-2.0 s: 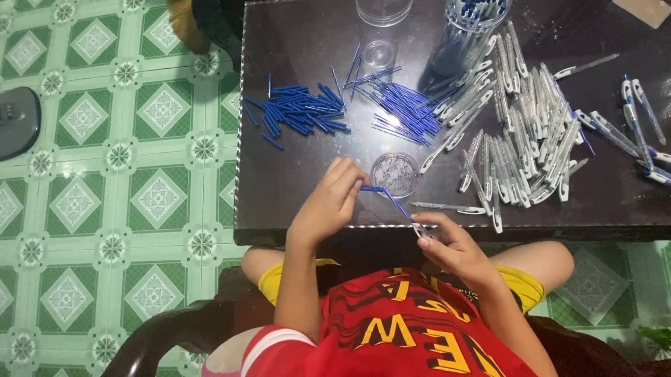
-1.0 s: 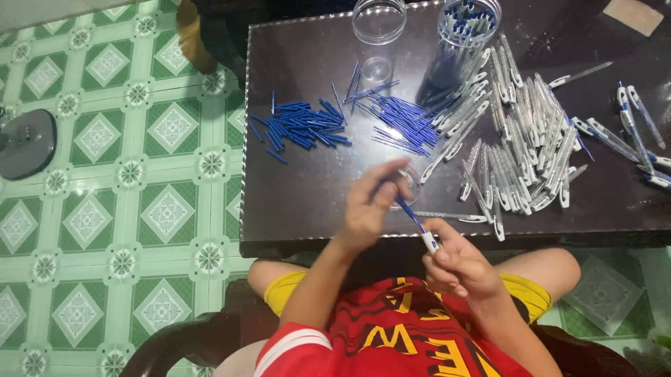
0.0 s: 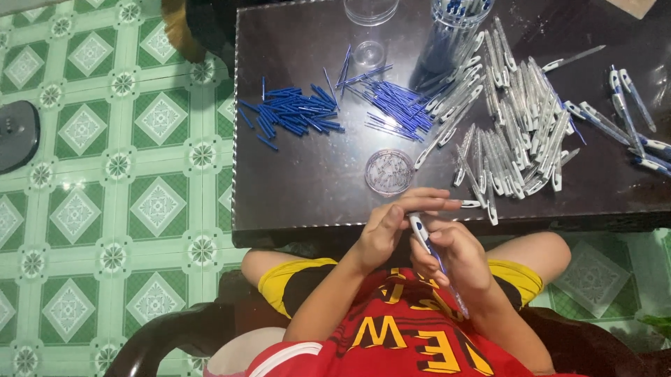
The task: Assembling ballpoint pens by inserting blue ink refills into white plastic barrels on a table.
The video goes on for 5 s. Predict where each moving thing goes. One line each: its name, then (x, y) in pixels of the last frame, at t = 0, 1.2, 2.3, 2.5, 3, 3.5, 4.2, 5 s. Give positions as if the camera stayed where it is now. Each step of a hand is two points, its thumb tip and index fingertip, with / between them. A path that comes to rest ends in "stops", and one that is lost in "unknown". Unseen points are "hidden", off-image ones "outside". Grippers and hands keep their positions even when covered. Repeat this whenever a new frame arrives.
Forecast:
white and clear pen barrel: (436, 259) (434, 247) (426, 269) stops
left hand: (396, 206)/(445, 201) (408, 201)/(455, 211) (396, 228)/(395, 216) (397, 226)/(395, 214) (395, 217)/(400, 208) (392, 219)/(404, 214) (408, 219)/(394, 220) (405, 225)/(390, 231)
right hand: (434, 236)/(420, 250) (436, 232)/(417, 258) (425, 256)/(400, 267) (428, 253)/(399, 257) (426, 245)/(388, 242) (428, 246)/(388, 245) (426, 249)/(391, 250) (428, 249)/(393, 260)

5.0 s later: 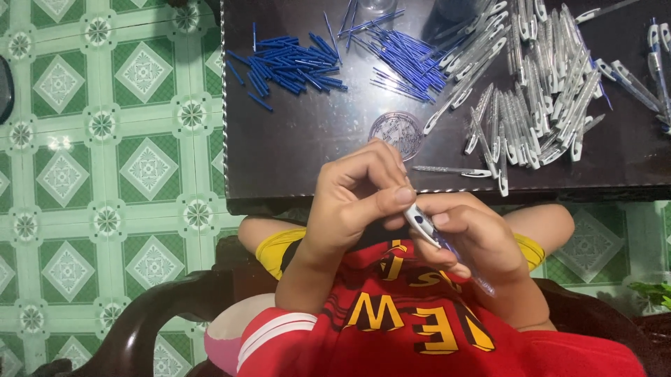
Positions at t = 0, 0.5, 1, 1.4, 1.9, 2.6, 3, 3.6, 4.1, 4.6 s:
white and clear pen barrel: (442, 244) (445, 242) (479, 205) outside outside outside hidden hidden hidden hidden
left hand: (419, 199)/(400, 205) (416, 198)/(404, 199) (454, 141)/(454, 156) (341, 130)/(337, 131) (346, 131)/(342, 132) stops
right hand: (441, 224)/(401, 235) (441, 224)/(398, 228) (486, 193)/(488, 164) outside outside outside outside outside (508, 84)/(530, 75) (514, 79)/(523, 72)

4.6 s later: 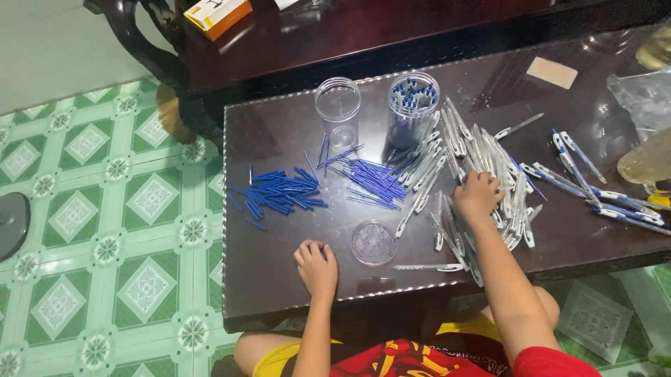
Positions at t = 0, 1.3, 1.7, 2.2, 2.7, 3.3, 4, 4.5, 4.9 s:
white and clear pen barrel: hidden (391, 252) (342, 264) (346, 260) (347, 252) (364, 247) (363, 246) (363, 258) (362, 269)
left hand: (326, 246)/(322, 249) (381, 269)/(370, 249) (342, 277)/(340, 260) (345, 270)/(344, 258) (362, 255)/(351, 249) (362, 253)/(359, 251) (369, 247)/(369, 240) (372, 257)/(372, 249) (366, 262)/(366, 251)
right hand: (460, 187)/(466, 182) (409, 244)/(407, 240) (385, 254)/(387, 242) (377, 244)/(380, 238) (380, 238)/(384, 236) (381, 229)/(383, 228) (377, 239)/(372, 237) (372, 249)/(371, 243) (367, 259)/(358, 241)

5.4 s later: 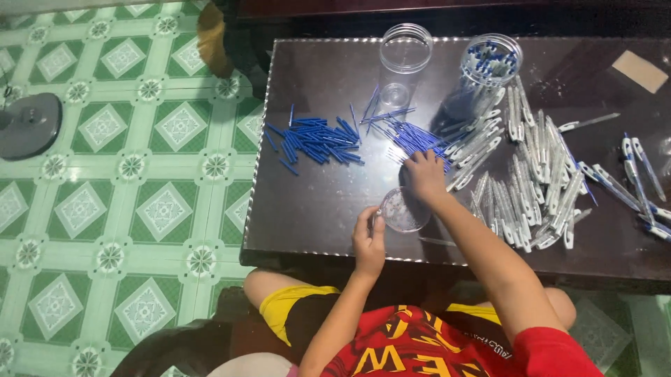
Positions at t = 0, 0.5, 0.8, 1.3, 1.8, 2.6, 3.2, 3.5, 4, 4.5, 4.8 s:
white and clear pen barrel: (373, 223) (364, 221) (384, 236) (378, 252) (368, 232) (347, 248) (347, 257) (346, 257) (337, 244) (351, 263) (349, 271)
thin blue ink refill: hidden (400, 156) (407, 232) hidden hidden hidden hidden hidden hidden (380, 246) (384, 253)
dark blue plastic tube: hidden hidden hidden hidden hidden (356, 158) (354, 216) (347, 215) (374, 228) (402, 235) (405, 240)
left hand: (378, 218)/(378, 207) (372, 216)/(373, 209) (397, 231)/(397, 227) (413, 247)/(414, 243) (374, 221)/(379, 219) (342, 216)/(348, 213) (346, 222)/(351, 221) (338, 221)/(344, 220) (352, 226)/(357, 223) (382, 250)/(384, 267) (391, 255)/(378, 278)
right hand: (406, 172)/(405, 165) (398, 170)/(402, 169) (423, 230)/(406, 228) (414, 231)/(410, 228) (361, 166)/(360, 173) (372, 171)/(365, 161) (362, 188)/(361, 179) (353, 219)/(344, 211) (388, 225)/(379, 219) (421, 229)/(413, 225) (424, 231)/(416, 231)

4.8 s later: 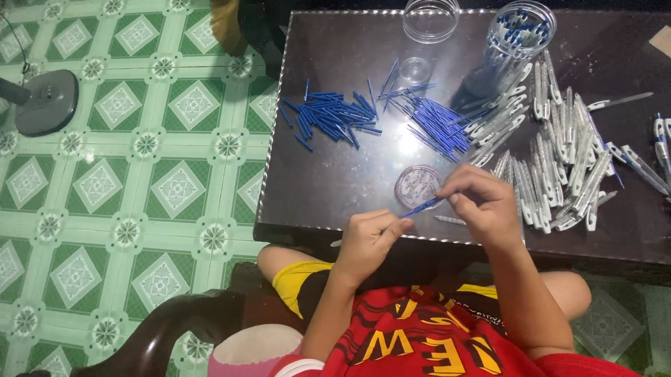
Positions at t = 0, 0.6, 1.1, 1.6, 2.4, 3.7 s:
white and clear pen barrel: (370, 232) (390, 254) (406, 255) (426, 230) (471, 231) (489, 251)
left hand: (413, 217)/(398, 241) (406, 210)/(428, 224) (411, 231)/(412, 201) (432, 229)/(429, 200) (433, 246)/(431, 234) (442, 254)/(438, 245)
right hand: (447, 196)/(438, 196) (420, 188)/(415, 182) (421, 204)/(408, 193) (441, 231)/(460, 199) (496, 238)/(534, 205) (544, 254)/(549, 238)

